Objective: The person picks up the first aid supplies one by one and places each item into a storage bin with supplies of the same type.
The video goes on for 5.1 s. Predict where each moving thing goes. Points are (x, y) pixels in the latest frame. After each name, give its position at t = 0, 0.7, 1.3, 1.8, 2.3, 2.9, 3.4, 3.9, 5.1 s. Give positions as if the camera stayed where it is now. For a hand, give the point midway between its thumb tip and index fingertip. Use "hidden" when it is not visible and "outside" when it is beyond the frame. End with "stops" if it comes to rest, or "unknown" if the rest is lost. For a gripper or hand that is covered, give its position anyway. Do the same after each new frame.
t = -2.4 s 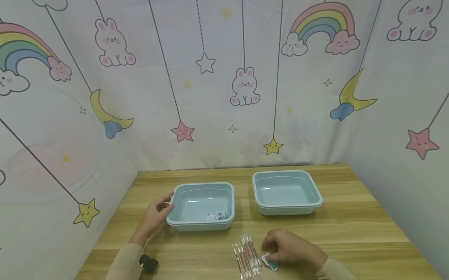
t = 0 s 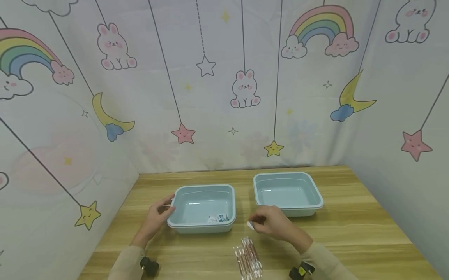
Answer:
small white and blue packet: (250, 226) (233, 209) (228, 206) (225, 206) (222, 218) stops
right hand: (246, 221) (230, 205) (223, 201) (218, 200) (220, 197) (238, 185) (269, 171) (294, 171) (307, 183)

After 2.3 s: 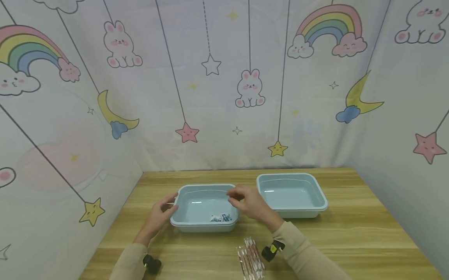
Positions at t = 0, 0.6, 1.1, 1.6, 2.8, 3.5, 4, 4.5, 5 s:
left hand: (176, 198) (176, 199) (176, 198) (176, 198) (175, 198) (176, 198) (176, 198) (175, 192) (192, 195)
right hand: (224, 196) (241, 185) (273, 171) (299, 172) (311, 185) stops

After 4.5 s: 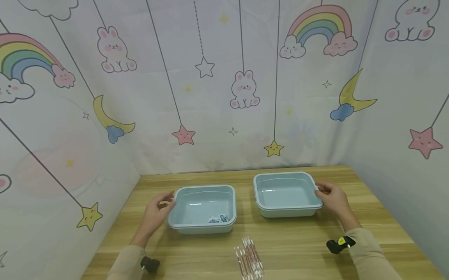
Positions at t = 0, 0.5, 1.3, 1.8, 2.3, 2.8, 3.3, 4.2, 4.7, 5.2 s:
pack of brown cotton swabs: (252, 256) (252, 256) (252, 256) (252, 256) (252, 256) (252, 256) (255, 260) (248, 255) (248, 244) (248, 238)
left hand: (172, 194) (188, 197) (214, 208) (232, 218) (246, 236) (248, 248) (249, 254) (243, 250) (243, 240) (243, 236)

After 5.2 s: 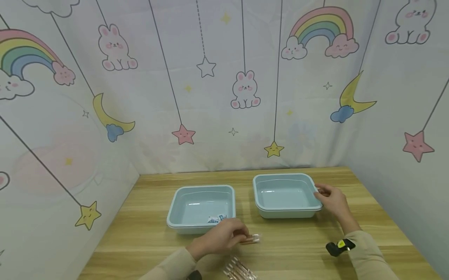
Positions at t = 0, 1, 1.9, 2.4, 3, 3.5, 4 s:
pack of brown cotton swabs: (248, 239) (245, 213) (250, 200) (255, 195) (262, 194) (268, 194) (271, 193)
left hand: (243, 236) (239, 211) (245, 197) (250, 193) (257, 192) (262, 192) (265, 191)

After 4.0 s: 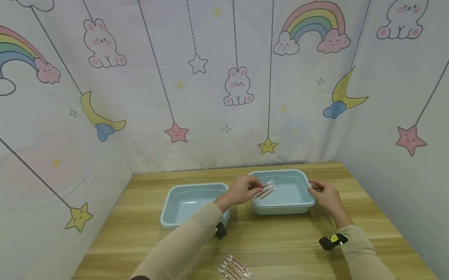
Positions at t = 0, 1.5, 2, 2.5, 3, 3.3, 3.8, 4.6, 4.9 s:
left hand: (259, 188) (260, 188) (260, 194) (255, 210) (248, 230) (245, 235) (242, 243) (238, 255) (238, 258)

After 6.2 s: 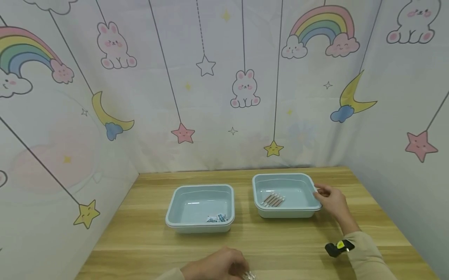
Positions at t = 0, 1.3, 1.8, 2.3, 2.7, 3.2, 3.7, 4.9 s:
pack of brown cotton swabs: (247, 275) (245, 274) (243, 275) (246, 274) (246, 272) (247, 266) (251, 258) (257, 236)
left hand: (241, 274) (239, 273) (238, 275) (239, 272) (240, 269) (241, 264) (245, 256) (252, 236)

